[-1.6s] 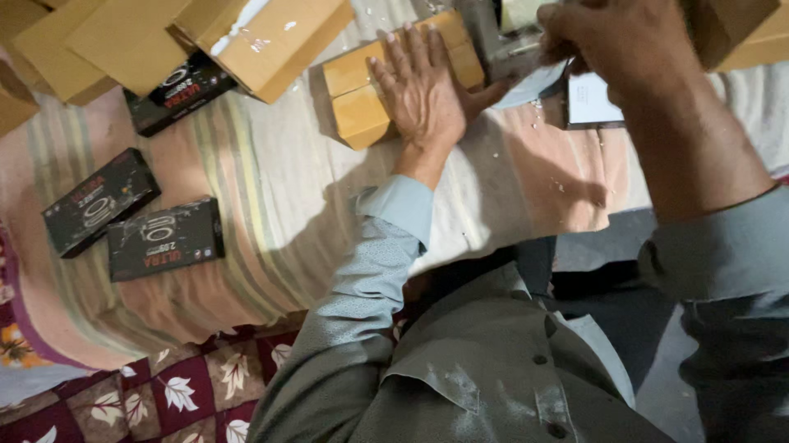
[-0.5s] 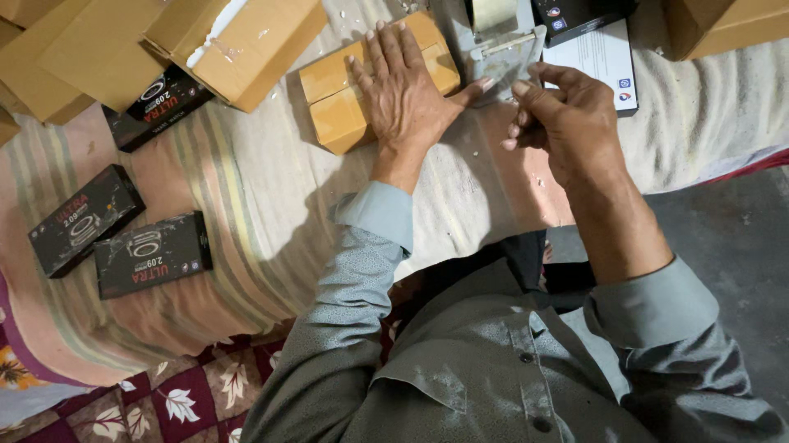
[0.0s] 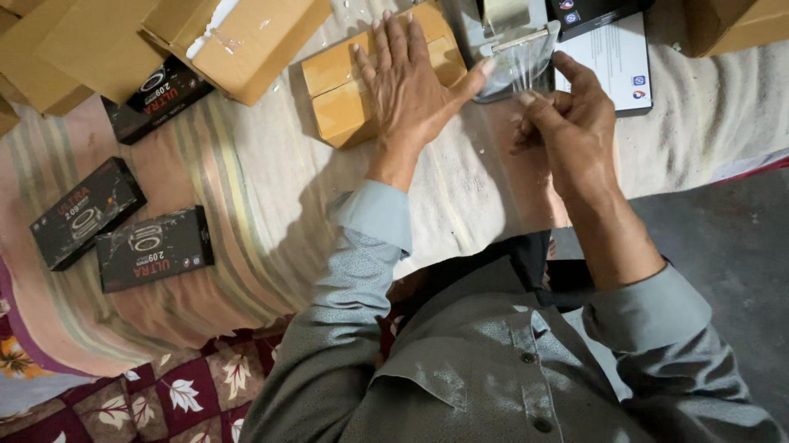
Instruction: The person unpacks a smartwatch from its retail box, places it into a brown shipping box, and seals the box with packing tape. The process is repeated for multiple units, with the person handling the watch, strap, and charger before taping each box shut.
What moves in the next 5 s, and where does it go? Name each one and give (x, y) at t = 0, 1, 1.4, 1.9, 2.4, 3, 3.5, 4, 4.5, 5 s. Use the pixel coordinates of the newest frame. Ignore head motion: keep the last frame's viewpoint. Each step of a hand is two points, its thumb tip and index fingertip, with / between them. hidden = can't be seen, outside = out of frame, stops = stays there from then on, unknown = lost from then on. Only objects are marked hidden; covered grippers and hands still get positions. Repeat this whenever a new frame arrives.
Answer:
closed brown shipping box: (385, 73) (359, 78) (362, 93) (360, 91) (376, 90) (384, 77) (383, 81) (374, 83) (377, 88) (377, 93)
strip of clear packing tape: (518, 96) (462, 161) (325, 87) (341, 93) hidden hidden hidden hidden hidden hidden
left hand: (490, 72)/(409, 13) (404, 123)/(353, 57) (376, 145)/(320, 97) (374, 145)/(321, 103) (329, 64)/(291, 39) (341, 66)/(320, 45) (348, 48)/(331, 62) (359, 77)/(324, 49) (349, 49)/(323, 64) (346, 55)/(325, 62)
right hand: (527, 94)/(556, 53) (510, 159)/(496, 46) (357, 87)/(298, 15) (358, 84)/(329, 39) (374, 89)/(346, 41) (313, 64)/(327, 20) (371, 46)/(405, 27) (364, 59)/(384, 18) (380, 47)/(396, 12) (372, 48)/(388, 32)

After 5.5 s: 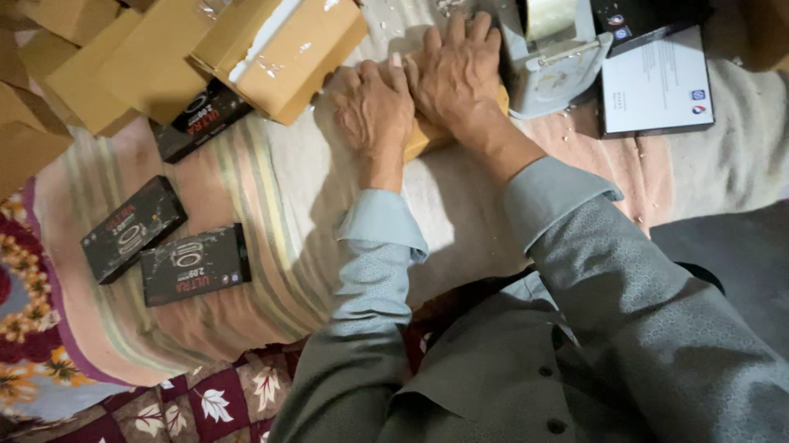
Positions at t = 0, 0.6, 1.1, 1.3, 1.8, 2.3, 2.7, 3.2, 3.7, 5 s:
closed brown shipping box: (422, 101) (424, 99) (414, 87) (412, 92) (417, 86) (414, 99) (412, 117) (397, 132) (421, 131) (414, 141)
left hand: (394, 60)/(372, 69) (399, 71)/(370, 49) (396, 118)/(382, 85) (373, 112)/(373, 85) (396, 78)/(377, 48) (401, 51)/(373, 59) (405, 151)/(358, 81) (413, 148)/(361, 106) (370, 152)/(344, 119) (342, 132)/(336, 121)
right hand: (411, 57)/(440, 37) (409, 60)/(434, 13) (425, 93)/(422, 51) (448, 76)/(440, 45) (430, 49)/(437, 35) (408, 37)/(431, 16) (397, 118)/(443, 45) (415, 151)/(420, 91) (440, 137)/(462, 86) (434, 71)/(463, 61)

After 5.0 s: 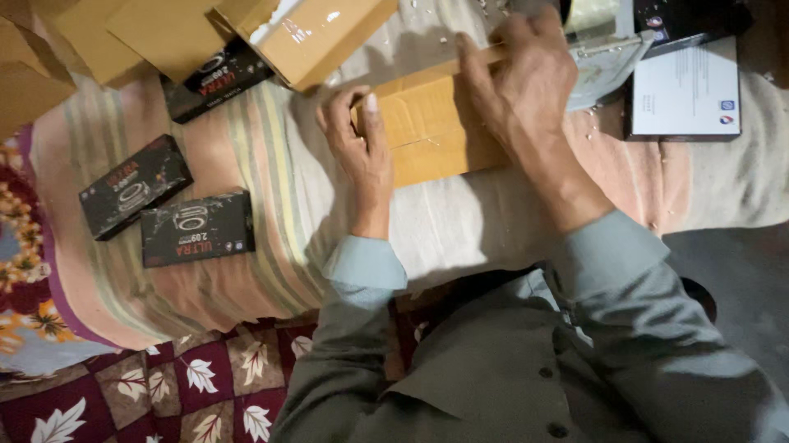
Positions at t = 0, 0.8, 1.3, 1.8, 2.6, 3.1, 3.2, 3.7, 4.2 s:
closed brown shipping box: (441, 119) (449, 88) (441, 79) (438, 90) (434, 87) (430, 74) (431, 95) (435, 96) (438, 93)
left hand: (371, 101)/(365, 91) (429, 103)/(367, 72) (425, 68)/(381, 59) (427, 79)/(347, 71) (407, 83)/(344, 57) (425, 73)/(377, 41) (423, 72)/(382, 53) (419, 84)/(382, 71) (418, 78)/(380, 67)
right hand: (471, 48)/(501, 41) (448, 90)/(483, 42) (451, 68)/(491, 16) (462, 49)/(487, 15) (433, 110)/(481, 51) (433, 55)/outside (422, 60)/(486, 11) (450, 61)/(478, 17) (436, 68)/(477, 12)

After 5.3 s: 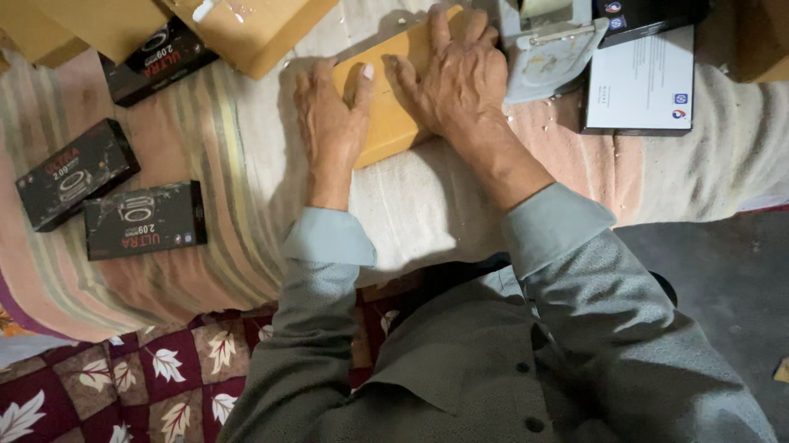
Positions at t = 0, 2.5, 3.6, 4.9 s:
open brown box with white padding: (247, 25) (247, 25) (252, 26) (173, 66)
black and white smartwatch retail box: (639, 80) (639, 80) (655, 70) (392, 61)
left hand: (368, 71)/(335, 59) (381, 83)/(366, 68) (299, 61)/outside (385, 67)/(392, 85)
right hand: (397, 64)/(446, 9) outside (591, 117)/(670, 64) (413, 118)/(440, 88)

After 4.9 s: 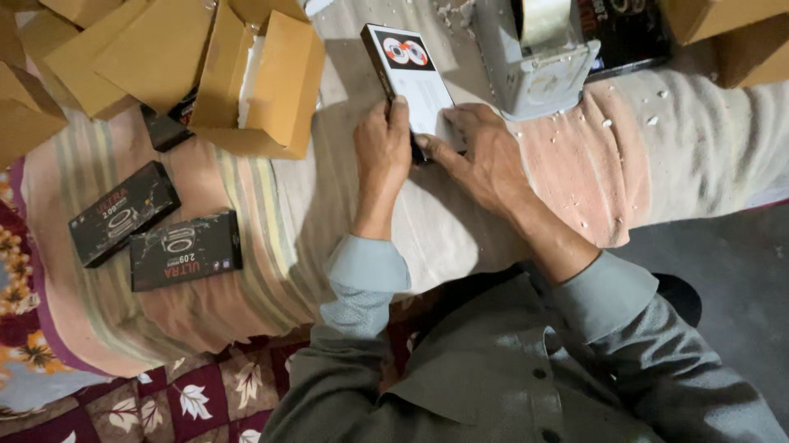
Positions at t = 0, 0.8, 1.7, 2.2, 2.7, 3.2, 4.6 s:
black and white smartwatch retail box: (411, 89) (415, 66) (359, 51) (364, 61) (354, 66) stops
white plastic insert tray: hidden (427, 63) (493, 49) (517, 67) (512, 80) (351, 110) (373, 126)
left hand: (401, 97)/(407, 113) (425, 92)/(418, 109) (367, 99)/(342, 68) (351, 106)/(340, 65) (385, 112)/(383, 83) (327, 103)/(333, 95) (353, 119)/(358, 108)
right hand: (428, 138)/(451, 112) (441, 115)/(437, 99) (526, 91)/(532, 63) (565, 105)/(566, 79) (556, 115)/(558, 96) (467, 144)/(467, 137) (457, 132)/(464, 114)

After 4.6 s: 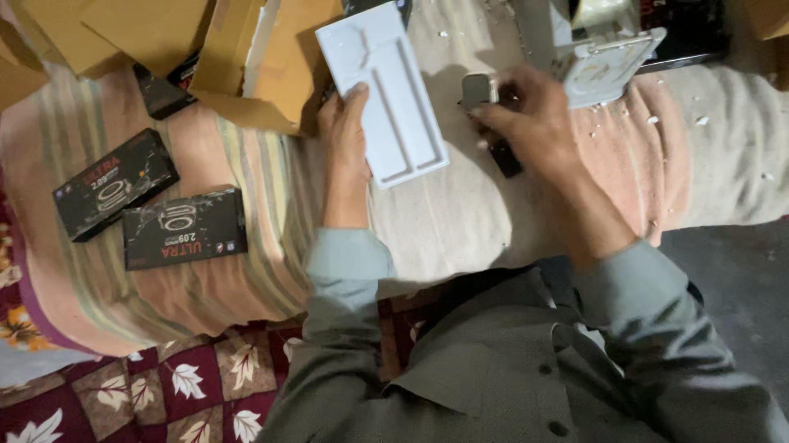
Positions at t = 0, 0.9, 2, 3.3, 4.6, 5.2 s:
white plastic insert tray: (382, 95) (508, 85) (491, 139) (487, 168) (473, 144) (465, 139)
silver smartwatch body: (478, 91) (541, 77) (507, 83) (511, 95) (458, 81) (443, 92)
left hand: (361, 86)/(366, 72) (477, 38)/(497, 20) (481, 55)/(498, 56) (468, 80)/(485, 86) (439, 62)/(455, 73) (430, 58)/(452, 65)
right hand: (481, 109)/(489, 89) (560, 89)/(559, 58) (525, 95)/(525, 62) (541, 63)/(479, 92) (469, 51)/(485, 54) (440, 117)/(455, 83)

